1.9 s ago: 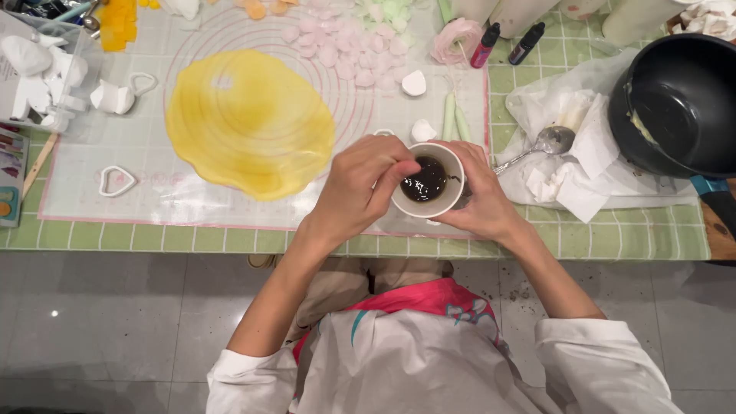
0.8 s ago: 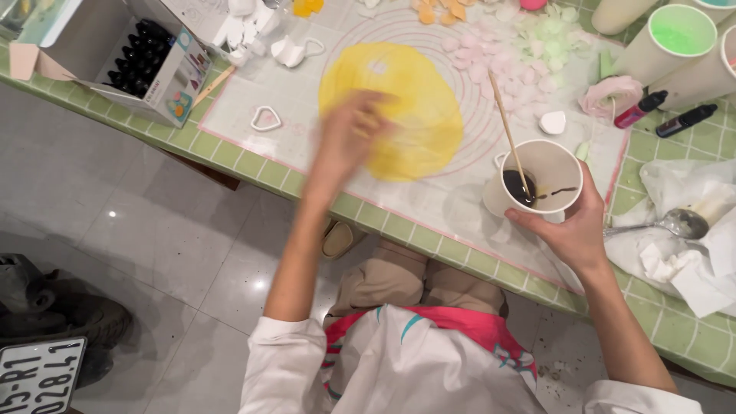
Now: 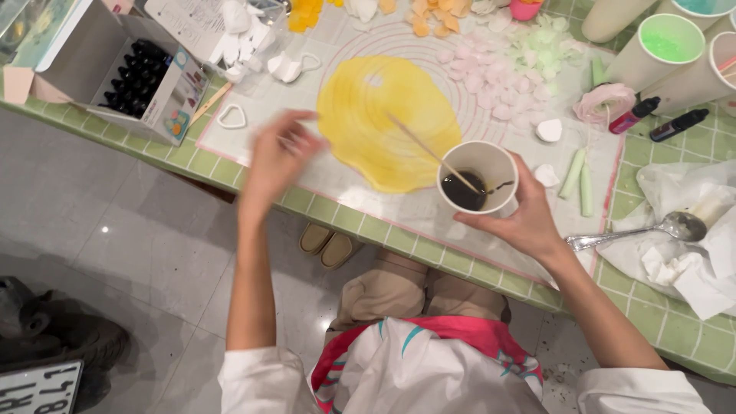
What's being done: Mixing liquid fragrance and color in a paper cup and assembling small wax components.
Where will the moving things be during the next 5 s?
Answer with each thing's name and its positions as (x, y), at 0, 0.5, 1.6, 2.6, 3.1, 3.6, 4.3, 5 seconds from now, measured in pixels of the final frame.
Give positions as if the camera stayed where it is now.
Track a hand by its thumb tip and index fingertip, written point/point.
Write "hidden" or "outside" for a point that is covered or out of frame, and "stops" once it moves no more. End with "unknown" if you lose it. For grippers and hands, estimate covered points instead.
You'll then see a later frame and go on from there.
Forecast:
white paper cup of dark brown liquid: (476, 179) (488, 202) (581, 129) (666, 138) (668, 152) (663, 163) (655, 168) (643, 166)
thin wooden stirring stick: (434, 154) (465, 209) (548, 107) (639, 97) (642, 107) (630, 120) (620, 126) (609, 130)
small white plunger cutter: (546, 176) (546, 176) (546, 176) (540, 176) (574, 160) (580, 163) stops
left hand: (324, 145)/(316, 119) (467, 206)/(467, 207) (563, 96)/(548, 118) (520, 186)/(542, 161) (552, 169)/(567, 140) (489, 194)/(493, 192) (485, 204)/(491, 206) (491, 208)/(498, 212)
right hand: (461, 217)/(484, 150) (477, 234)/(502, 168) (542, 173)/(589, 102) (621, 170)/(682, 114) (626, 182)/(684, 131) (619, 191)/(674, 149) (608, 199)/(667, 149) (599, 198)/(655, 149)

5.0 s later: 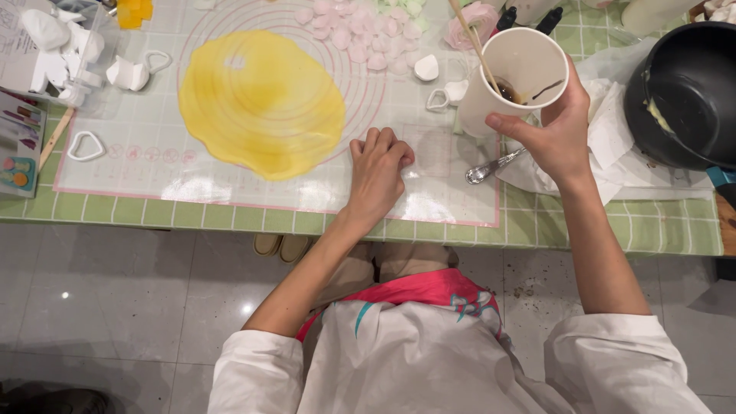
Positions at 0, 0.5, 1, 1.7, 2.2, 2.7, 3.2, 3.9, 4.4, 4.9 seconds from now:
white paper cup of dark brown liquid: (516, 77) (540, 69) (610, 32) (458, 116) (441, 121) (438, 121) (426, 119) (399, 107) stops
thin wooden stirring stick: (476, 48) (505, 38) (576, 8) (415, 123) (399, 141) (396, 126) (361, 127) (323, 127) stops
left hand: (402, 161)/(408, 163) (402, 195)/(385, 194) (547, 164)/(544, 154) (420, 128)/(410, 103) (405, 135)/(399, 139) (407, 138)/(402, 140) (363, 127)/(362, 137) (310, 122)/(323, 137) stops
right hand: (487, 121)/(522, 57) (509, 109)/(549, 50) (561, 84)/(633, 3) (450, 153)/(470, 76) (439, 159)/(449, 85) (434, 157)/(440, 87) (435, 151)/(427, 76) (413, 130)/(386, 78) stops

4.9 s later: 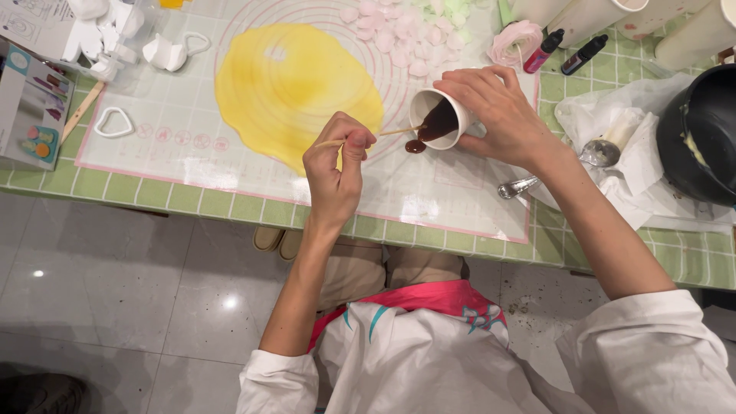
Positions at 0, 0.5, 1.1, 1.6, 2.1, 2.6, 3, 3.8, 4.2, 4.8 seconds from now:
white paper cup of dark brown liquid: (442, 118) (443, 118) (448, 118) (448, 110) (448, 107) (459, 107) (465, 101) (435, 87) (432, 86) (445, 85)
thin wooden stirring stick: (371, 136) (372, 136) (371, 136) (372, 133) (372, 133) (373, 133) (369, 125) (351, 120) stops
left hand: (363, 127)/(369, 145) (361, 127)/(367, 145) (362, 127)/(368, 145) (361, 126)/(369, 144) (358, 125)/(366, 144) (359, 125)/(368, 145) (345, 121)/(360, 140) (322, 118)/(343, 133) stops
right hand: (452, 142)/(438, 86) (454, 140)/(439, 88) (461, 140)/(442, 87) (463, 134)/(445, 78) (466, 128)/(444, 75) (478, 132)/(456, 76) (473, 132)/(465, 68) (451, 108)/(430, 53) (453, 109)/(424, 54) (466, 109)/(438, 52)

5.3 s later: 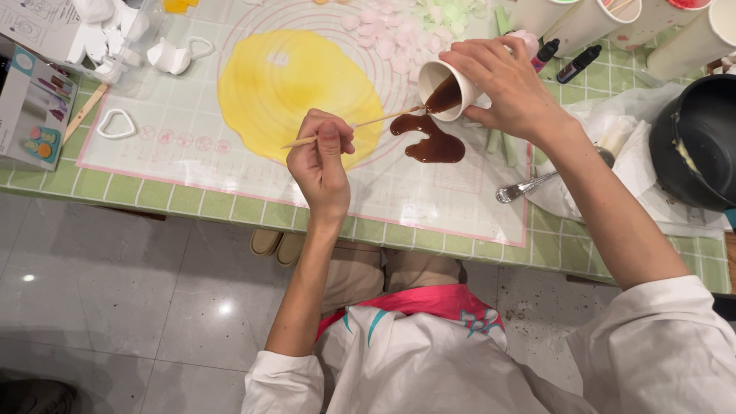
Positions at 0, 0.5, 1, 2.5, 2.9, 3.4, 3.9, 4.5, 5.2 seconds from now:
white paper cup of dark brown liquid: (447, 90) (444, 90) (450, 90) (432, 115) (434, 118) (437, 110) (432, 111) (433, 119) (432, 119)
right hand: (466, 113)/(443, 59) (464, 112)/(438, 58) (469, 112)/(443, 59) (456, 133)/(419, 88) (454, 130)/(418, 94) (458, 121)/(423, 85) (446, 118)/(417, 92) (449, 123)/(420, 102) (451, 122)/(416, 104)

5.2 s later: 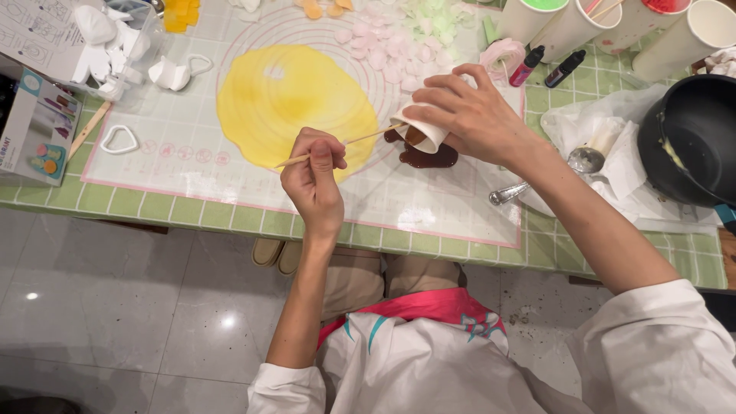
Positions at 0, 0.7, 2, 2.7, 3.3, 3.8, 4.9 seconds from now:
white paper cup of dark brown liquid: (423, 127) (449, 104) (662, 29) (632, 53) stops
thin wooden stirring stick: (342, 144) (375, 155) hidden (632, 9) stops
small white petal-shaped outline cutter: hidden hidden (468, 118) (468, 118) (468, 118) (458, 110) (489, 99)
left hand: (320, 141)/(338, 155) (371, 151)/(378, 164) outside (379, 29)/(381, 15) outside (403, 12)/(403, 12) (478, 96)/(487, 90)
right hand: (442, 129)/(407, 113) (455, 131)/(453, 73) (638, 32)/(712, 11) (608, 71)/(719, 36) (510, 91)/(511, 73) (473, 121)/(467, 105) (501, 101)/(502, 81)

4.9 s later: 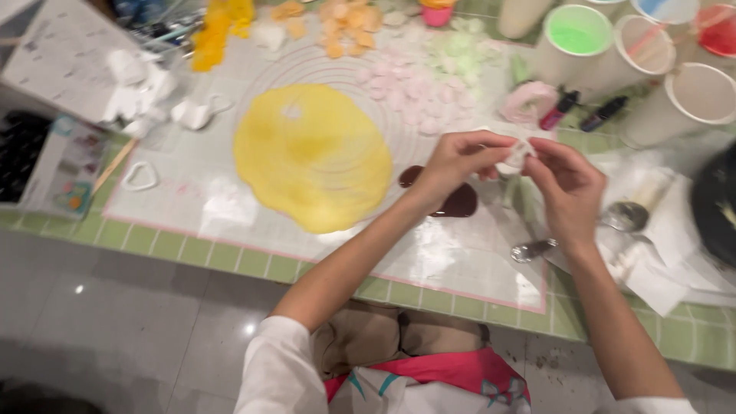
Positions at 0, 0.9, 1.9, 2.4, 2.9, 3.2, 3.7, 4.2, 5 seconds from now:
small white petal-shaped outline cutter: (517, 155) (518, 161) (504, 175) (523, 160) (527, 168) (525, 173) (522, 181) (523, 171) (510, 167)
left hand: (504, 156)/(515, 148) (503, 155)/(521, 152) (507, 162)/(502, 171) (510, 153)/(523, 146) (517, 166)/(532, 158) (518, 170)/(534, 163) (517, 178)/(528, 173) (515, 170)/(527, 163) (508, 152)/(504, 157)
right hand: (530, 162)/(533, 140) (533, 171)/(531, 153) (512, 187)/(516, 166) (546, 169)/(537, 152) (545, 171)/(533, 165) (545, 169)/(532, 169) (543, 171)/(535, 178) (546, 164)/(532, 166) (520, 172)/(522, 163)

